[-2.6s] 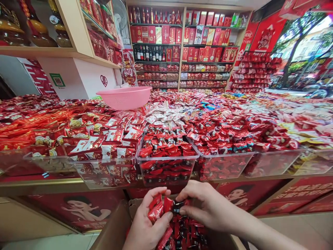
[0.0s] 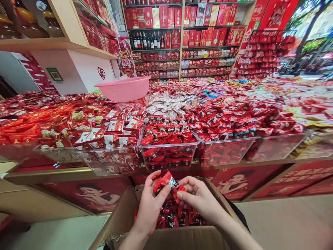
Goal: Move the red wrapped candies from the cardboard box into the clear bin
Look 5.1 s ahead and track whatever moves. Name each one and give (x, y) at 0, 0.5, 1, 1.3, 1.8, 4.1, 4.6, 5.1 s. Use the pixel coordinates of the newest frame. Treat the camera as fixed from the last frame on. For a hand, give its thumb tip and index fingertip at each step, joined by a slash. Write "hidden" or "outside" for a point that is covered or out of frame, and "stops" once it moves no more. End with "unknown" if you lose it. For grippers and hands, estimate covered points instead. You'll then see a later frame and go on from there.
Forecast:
open cardboard box: (168, 214) (168, 214) (168, 214) (168, 214) (168, 214) (168, 214) (171, 223) outside
handful of red wrapped candies: (160, 184) (158, 188) (156, 198) (152, 199) (155, 193) hidden hidden hidden
red and black wrapped candy: (176, 187) (173, 191) (163, 129) (153, 134) hidden hidden hidden hidden
left hand: (167, 184)/(161, 174) (167, 189)/(163, 182) (161, 200)/(157, 187) (156, 199)/(154, 190) (156, 199)/(155, 191) unknown
right hand: (177, 194)/(178, 190) (177, 198)/(177, 190) (166, 133)/(165, 135) (151, 135)/(154, 134) (159, 168)/(162, 171) (188, 226)/(174, 199) (192, 231)/(182, 204) (196, 213)/(188, 195)

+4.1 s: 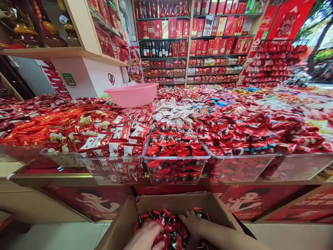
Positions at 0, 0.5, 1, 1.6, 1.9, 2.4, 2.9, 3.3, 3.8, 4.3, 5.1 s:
open cardboard box: (172, 226) (176, 243) outside outside outside outside (171, 242) stops
red and black wrapped candy: hidden hidden hidden hidden hidden hidden (181, 221) (175, 214) (181, 218) (175, 223) (196, 137)
right hand: (193, 249)/(178, 214) outside/(187, 220) (204, 235)/(195, 212) (203, 207)/(201, 194) (201, 212)/(201, 197) outside/(173, 218) (185, 230)/(174, 222) (179, 218)/(173, 209) (186, 209)/(184, 213) (179, 229)/(178, 226) (197, 136)/(195, 134)

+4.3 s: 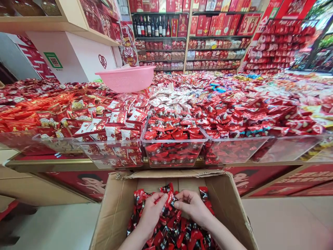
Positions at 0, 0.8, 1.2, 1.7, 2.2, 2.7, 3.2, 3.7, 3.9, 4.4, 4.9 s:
red and black wrapped candy: (172, 199) (193, 121) (194, 126) (192, 126) hidden hidden hidden hidden hidden hidden hidden
red and black wrapped candy: hidden (165, 203) (166, 204) (167, 201) (182, 191) (182, 185) (187, 114) (181, 124) (185, 129) (183, 131) hidden
red and black wrapped candy: hidden (154, 204) (155, 204) (155, 202) (162, 195) (166, 198) (159, 197) (163, 195) (164, 194) (166, 188) (174, 184)
left hand: (168, 195)/(169, 199) (164, 201)/(165, 197) (166, 201)/(166, 198) (167, 206)/(165, 192) (177, 195)/(171, 179) (179, 199)/(176, 187) (164, 199)/(159, 188) (170, 199)/(165, 186) (170, 199)/(166, 184) (166, 192)/(164, 182) (172, 193)/(163, 173)
right hand: (175, 204)/(174, 201) (194, 120)/(193, 118) (195, 123)/(194, 124) (197, 127)/(193, 124) (181, 183)/(183, 186) (187, 178)/(183, 174) (193, 111)/(187, 111) (182, 120)/(178, 120) (184, 125)/(180, 127) (182, 131)/(179, 130) (176, 175)/(175, 180)

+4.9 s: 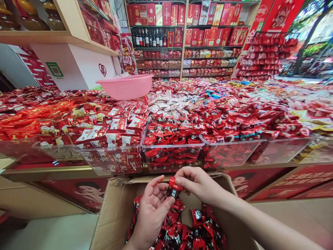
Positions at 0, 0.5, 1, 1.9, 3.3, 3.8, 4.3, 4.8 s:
red and black wrapped candy: (174, 189) (172, 129) (172, 135) hidden hidden hidden hidden hidden
red and black wrapped candy: hidden hidden hidden hidden (169, 205) (168, 202) (169, 211) (167, 132)
left hand: (173, 198)/(164, 178) (170, 204)/(171, 194) (172, 221)/(178, 212) (161, 213)/(164, 211) (163, 205)/(165, 212) (164, 205)/(166, 206) (168, 216)/(169, 217) (161, 215)/(166, 208)
right hand: (176, 180)/(176, 185) (176, 125)/(173, 125) (173, 132)/(173, 133) (176, 212)/(172, 204) (174, 204)/(173, 198) (171, 207)/(176, 205) (170, 210)/(170, 210) (172, 131)/(168, 131)

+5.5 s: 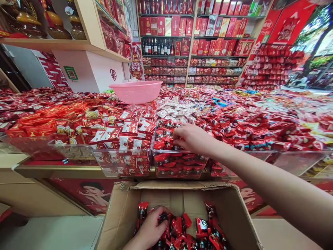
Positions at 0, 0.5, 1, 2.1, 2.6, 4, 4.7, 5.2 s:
red and black wrapped candy: hidden hidden hidden (176, 201) (185, 172) (162, 117) (162, 119) (162, 121)
left hand: (165, 221)/(171, 216) (166, 221)/(171, 217) (165, 222)/(169, 213) (175, 202)/(170, 191) (166, 216)/(168, 204) (156, 235)/(158, 217) unknown
right hand: (176, 142)/(176, 143) (179, 148)/(178, 148) (182, 148)/(181, 149) (180, 208)/(180, 201) (193, 168)/(191, 167) (163, 116)/(164, 118) (164, 120)/(163, 120) (163, 118)/(163, 121)

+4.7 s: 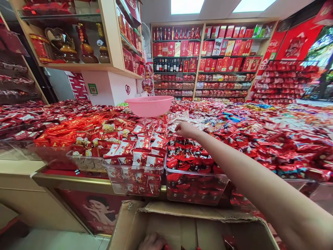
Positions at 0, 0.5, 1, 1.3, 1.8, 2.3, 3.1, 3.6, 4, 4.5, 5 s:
red and black wrapped candy: hidden hidden outside (207, 229) (198, 225) (195, 231) (187, 159) (188, 160) (186, 160) (175, 161) (179, 162)
right hand: (178, 134)/(176, 134) (177, 133)/(176, 136) outside/(181, 232) (207, 214)/(203, 217) (213, 238)/(202, 213) (202, 228)/(204, 234) (190, 158)/(186, 158) (189, 159)/(187, 159) (185, 156)/(184, 155) (179, 164)/(176, 163) (184, 163)/(180, 161)

